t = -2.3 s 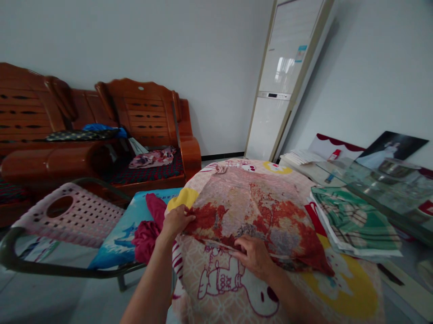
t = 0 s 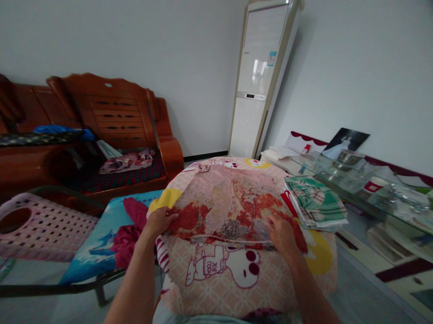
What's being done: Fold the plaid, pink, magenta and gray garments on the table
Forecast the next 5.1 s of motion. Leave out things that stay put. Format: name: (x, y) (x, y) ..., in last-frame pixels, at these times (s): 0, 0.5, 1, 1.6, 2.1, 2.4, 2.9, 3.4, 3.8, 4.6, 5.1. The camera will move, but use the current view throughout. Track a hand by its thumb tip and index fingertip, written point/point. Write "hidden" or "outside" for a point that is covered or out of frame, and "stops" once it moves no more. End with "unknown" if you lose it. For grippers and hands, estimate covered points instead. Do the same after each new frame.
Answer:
pink and red floral garment: (233, 207) (245, 209) (252, 209) (249, 210) (248, 211) (251, 210) (252, 213) (252, 210) (251, 209) (248, 207) (247, 208)
left hand: (175, 214)/(172, 214) (202, 198)/(202, 202) (229, 216)/(232, 214) (215, 191)/(216, 186) (213, 175)/(214, 173) unknown
right hand: (268, 224)/(264, 219) (211, 243)/(208, 241) (212, 253)/(207, 256) (231, 225)/(230, 219) (231, 227)/(229, 222) (232, 228)/(230, 220) (239, 223)/(232, 221) (230, 231)/(229, 229) (279, 212)/(277, 213) (295, 226)/(296, 230) (291, 226)/(292, 226)

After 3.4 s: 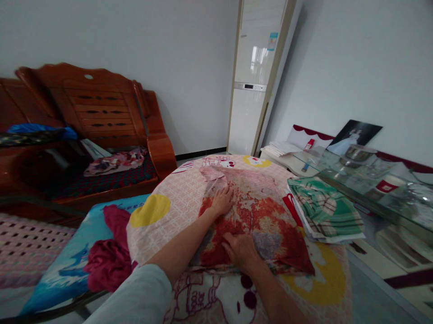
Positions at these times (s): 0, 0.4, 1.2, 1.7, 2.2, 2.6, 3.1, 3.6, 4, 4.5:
pink and red floral garment: (250, 218) (249, 216) (246, 214) (244, 215) (234, 212) (233, 215) (234, 217) (233, 218) (231, 216) (230, 216)
left hand: (234, 199)/(235, 189) (249, 219)/(247, 204) (262, 258)/(268, 234) (266, 275)/(275, 254) (246, 216)/(249, 215) (242, 229)/(240, 208) (245, 240)/(252, 234) (247, 252)/(254, 249) (246, 257)/(253, 254) (227, 231)/(228, 235)
right hand: (224, 245)/(223, 241) (281, 222)/(279, 222) (300, 237)/(301, 241) (295, 236)/(296, 236) (248, 231)/(244, 228) (254, 204)/(251, 207) (255, 189)/(253, 191) (246, 181)/(242, 182) (240, 191)/(235, 191) (236, 244)/(236, 243)

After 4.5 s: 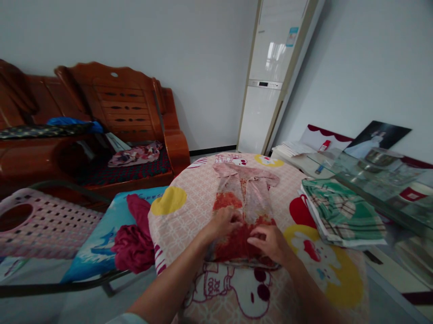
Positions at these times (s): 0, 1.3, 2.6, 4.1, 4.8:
left hand: (241, 226)/(243, 230) (236, 256)/(240, 261) (250, 239)/(251, 244) (263, 237)/(264, 243) (251, 260)/(254, 266)
right hand: (249, 240)/(249, 239) (255, 254)/(247, 255) (275, 254)/(273, 253) (268, 249)/(272, 248) (291, 270)/(282, 263)

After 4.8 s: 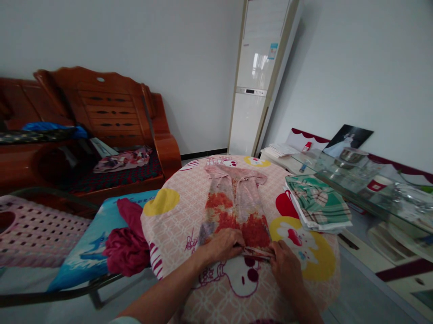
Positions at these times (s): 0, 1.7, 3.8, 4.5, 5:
pink and red floral garment: (236, 209) (236, 197) (236, 223) (232, 221) (231, 219)
left hand: (242, 250)/(244, 255) (223, 193)/(231, 196) (213, 199)/(215, 202) (204, 180)/(204, 182) (212, 176)/(214, 174)
right hand: (278, 256)/(269, 252) (256, 199)/(247, 199) (251, 226)/(250, 235) (230, 203)/(225, 196) (231, 203)/(226, 197)

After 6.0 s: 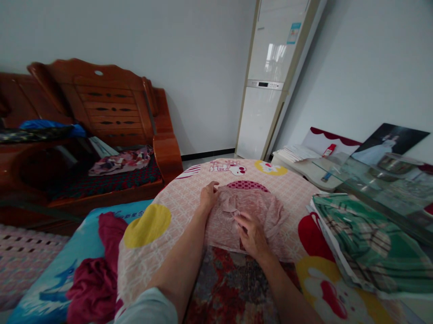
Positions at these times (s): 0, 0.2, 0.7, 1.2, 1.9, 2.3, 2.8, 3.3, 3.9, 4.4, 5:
pink and red floral garment: (240, 252) (240, 252) (241, 253) (242, 253) (246, 255) stops
left hand: (217, 192)/(219, 185) (219, 190)/(222, 187) (236, 196)/(234, 202) (236, 208)/(240, 198) (239, 209)/(243, 197) (251, 220)/(258, 207) (263, 218)/(269, 204) (254, 214)/(261, 202) (249, 208)/(254, 204) (250, 208)/(254, 203) (245, 205)/(250, 201)
right hand: (238, 226)/(232, 218) (235, 227)/(231, 216) (240, 224)/(234, 217) (238, 228)/(235, 232) (284, 216)/(285, 212) (284, 213)/(284, 215) (280, 207)/(279, 205) (265, 214)/(262, 209) (272, 211)/(270, 204) (278, 205)/(276, 201) (270, 199)/(265, 194)

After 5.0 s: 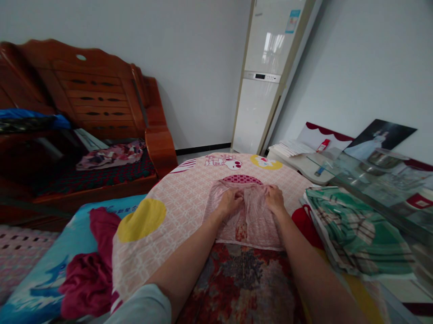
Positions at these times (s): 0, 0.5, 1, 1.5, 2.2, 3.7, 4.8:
left hand: (240, 199)/(246, 195) (244, 208)/(249, 202) (235, 198)/(239, 196) (237, 202)/(243, 198) stops
right hand: (265, 193)/(260, 188) (251, 206)/(249, 195) (249, 207)/(248, 195) (250, 206)/(250, 194) (248, 209)/(246, 197) (248, 209)/(248, 195) (250, 207)/(247, 200)

